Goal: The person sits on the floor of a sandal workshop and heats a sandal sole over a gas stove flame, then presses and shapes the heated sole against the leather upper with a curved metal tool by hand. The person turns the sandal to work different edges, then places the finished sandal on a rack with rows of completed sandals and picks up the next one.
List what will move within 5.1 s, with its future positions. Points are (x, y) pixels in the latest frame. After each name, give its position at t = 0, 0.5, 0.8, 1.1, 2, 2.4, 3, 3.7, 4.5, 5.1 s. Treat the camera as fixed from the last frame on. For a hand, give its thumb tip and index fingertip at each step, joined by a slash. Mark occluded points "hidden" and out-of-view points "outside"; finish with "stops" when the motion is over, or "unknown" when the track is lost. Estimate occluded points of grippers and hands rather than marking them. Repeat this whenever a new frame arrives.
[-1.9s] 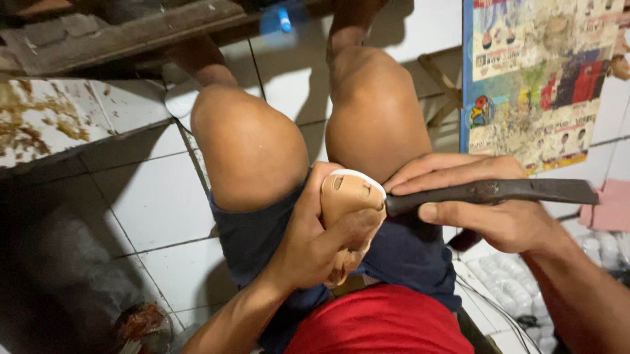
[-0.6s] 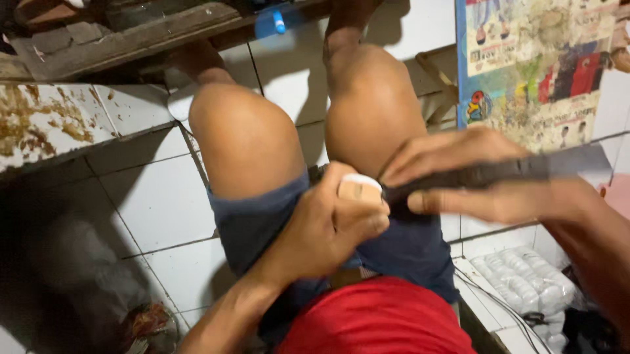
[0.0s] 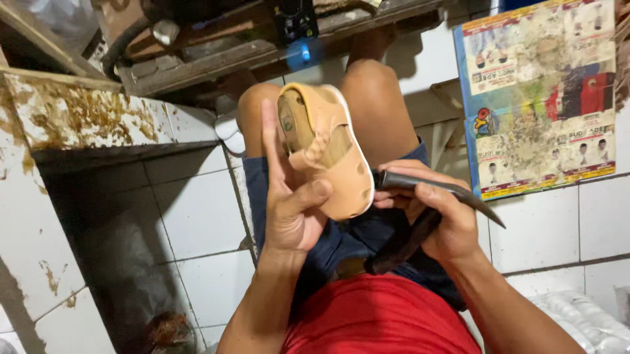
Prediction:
dark metal cobbler's hammer: (433, 195) (432, 192) (425, 202) (435, 194) (450, 185) (447, 204) (470, 188) (440, 173) (440, 160) (450, 147)
tan sandal with white sole: (327, 152) (316, 142) (311, 137) (309, 141) (327, 150) (330, 154) (323, 173) (325, 171) (329, 175) (334, 177)
left hand: (327, 194)/(273, 114) (312, 127)/(279, 108) (315, 126)/(272, 106) (326, 140)/(265, 113) (358, 171)/(299, 120) (355, 175)/(308, 127) (314, 172)/(307, 125) (321, 170)/(327, 129) (327, 169)/(330, 132) (351, 187)/(349, 149)
right hand: (427, 189)/(393, 173) (420, 181)/(389, 162) (388, 182)/(382, 160) (395, 186)/(378, 168) (384, 182)/(374, 163) (389, 192)/(384, 172) (420, 190)/(401, 177) (383, 185)/(368, 170) (395, 176)/(371, 164) (386, 172)/(372, 164)

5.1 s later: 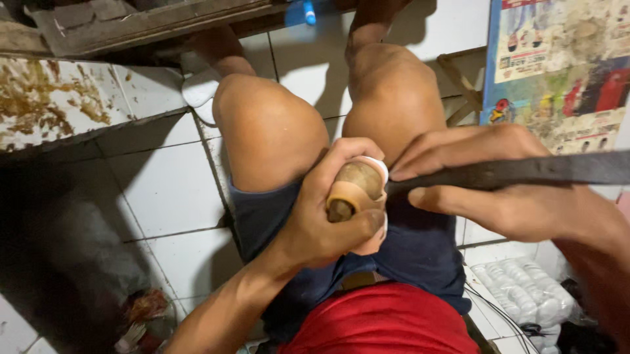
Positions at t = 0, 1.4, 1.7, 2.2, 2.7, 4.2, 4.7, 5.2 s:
dark metal cobbler's hammer: (502, 174) (523, 148) stops
tan sandal with white sole: (358, 200) (437, 229) (430, 254) (431, 254) (417, 259) (482, 159) (506, 145) (461, 205)
left hand: (380, 215)/(377, 164) (475, 295)/(450, 164) (457, 314)/(462, 229) (391, 210)/(434, 184) (396, 223)/(423, 203) (489, 191)/(514, 115) (491, 197)/(533, 93) (492, 256)/(520, 129)
right hand: (424, 200)/(404, 185) (431, 269)/(472, 225) (424, 306)/(438, 174) (453, 306)/(441, 176) (421, 314)/(436, 198) (498, 240)/outside (494, 174)/(509, 94) (510, 217)/(436, 155)

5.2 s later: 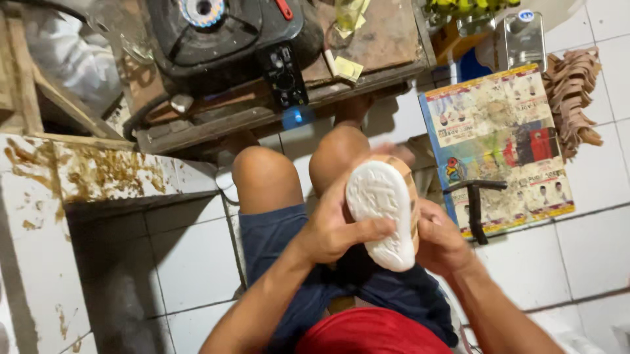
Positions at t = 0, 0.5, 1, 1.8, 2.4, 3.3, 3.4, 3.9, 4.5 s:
tan sandal with white sole: (384, 211) (389, 244) (382, 256) (389, 264) (405, 206) (478, 145) (480, 145) (484, 101) (381, 176)
left hand: (391, 229)/(393, 156) (399, 262)/(368, 204) (383, 270)/(348, 233) (375, 291)/(358, 230) (357, 253)/(332, 172) (319, 203)/(323, 178) (319, 202)/(323, 177) (321, 189)/(324, 170) (393, 168)/(395, 148)
right hand: (418, 216)/(379, 191) (393, 267)/(427, 248) (388, 286)/(417, 263) (408, 286)/(412, 270) (427, 230)/(439, 199) (480, 148)/(504, 140) (473, 149)/(493, 147) (486, 132)/(460, 110) (424, 194)/(397, 178)

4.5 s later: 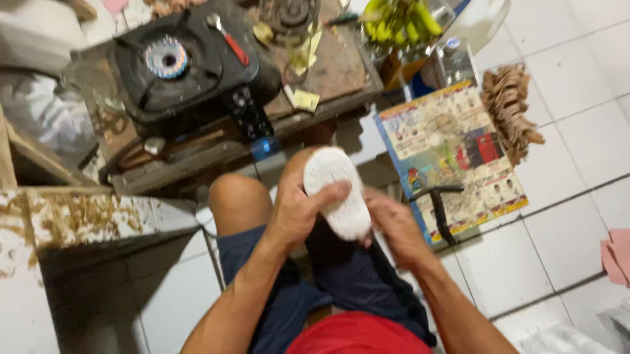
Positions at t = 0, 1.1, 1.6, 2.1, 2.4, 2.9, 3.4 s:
tan sandal with white sole: (337, 192) (350, 203) (338, 213) (318, 241) (319, 260) (327, 269) (321, 269)
left hand: (341, 183)/(344, 166) (358, 217)/(348, 183) (346, 224)/(342, 184) (318, 252)/(291, 202) (314, 281)/(281, 224) (312, 282)/(298, 242) (313, 290)/(281, 254)
right hand: (378, 204)/(355, 192) (353, 201)/(344, 176) (352, 206)/(336, 171) (332, 263)/(357, 238) (345, 277)/(348, 264) (350, 283)/(335, 276) (353, 284)/(338, 274)

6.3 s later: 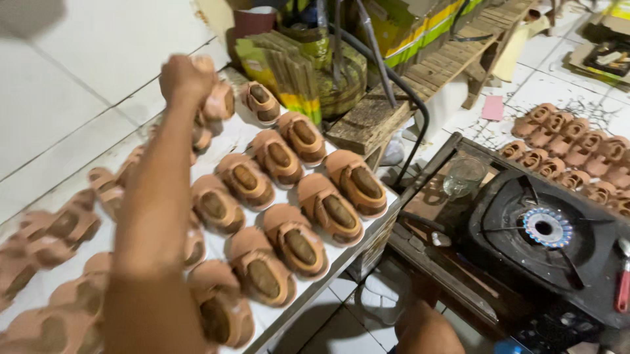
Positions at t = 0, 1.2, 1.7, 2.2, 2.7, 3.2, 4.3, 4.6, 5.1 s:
tan sandal upper on wooden last: hidden outside outside outside outside outside outside outside (597, 291)
white rubber sole: hidden hidden hidden (372, 306) (486, 236) (558, 212) (563, 210) (538, 207) (548, 271)
left hand: (221, 75)/(201, 74) (398, 315)/(398, 296) (390, 299)/(388, 294) (388, 316)/(383, 316) (484, 245)/(497, 223) (561, 231)/(559, 181) (576, 216)/(550, 180) (544, 219)/(544, 190) (545, 293)/(540, 261)
right hand: (477, 325)/(488, 313) outside outside outside outside outside outside outside (612, 288)/(606, 284)

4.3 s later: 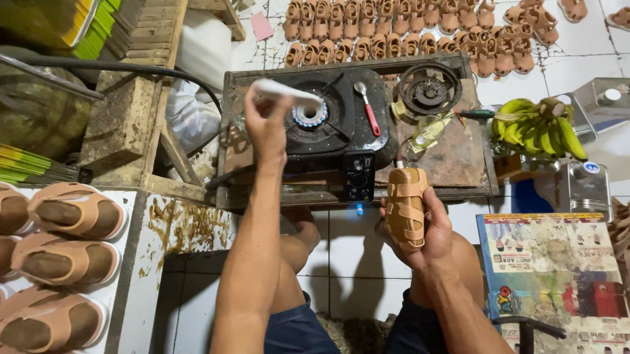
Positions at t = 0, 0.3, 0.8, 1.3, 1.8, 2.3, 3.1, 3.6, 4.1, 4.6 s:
tan sandal upper on wooden last: (407, 208) (409, 208) (348, 135) (306, 93) (278, 75) (320, 111) (402, 301) (395, 314) (394, 337) outside
white rubber sole: (287, 94) (283, 101) (298, 149) (322, 211) (320, 203) (322, 192) (366, 301) (370, 302) (367, 305) (369, 343)
left hand: (293, 94)/(266, 76) (289, 109)/(281, 84) (301, 168)/(294, 145) (311, 195)/(327, 184) (309, 184)/(326, 176) (302, 178)/(318, 167) (343, 284)/(363, 247) (352, 299)/(365, 260) (349, 321)/(365, 278) outside/(366, 318)
right hand: (431, 187)/(397, 184) (434, 189)/(397, 186) (350, 127)/(351, 126) (297, 95)/(305, 81) (271, 80)/(277, 64) (320, 101)/(330, 104) (390, 329)/(421, 275) (381, 342)/(415, 287) outside/(413, 312) outside

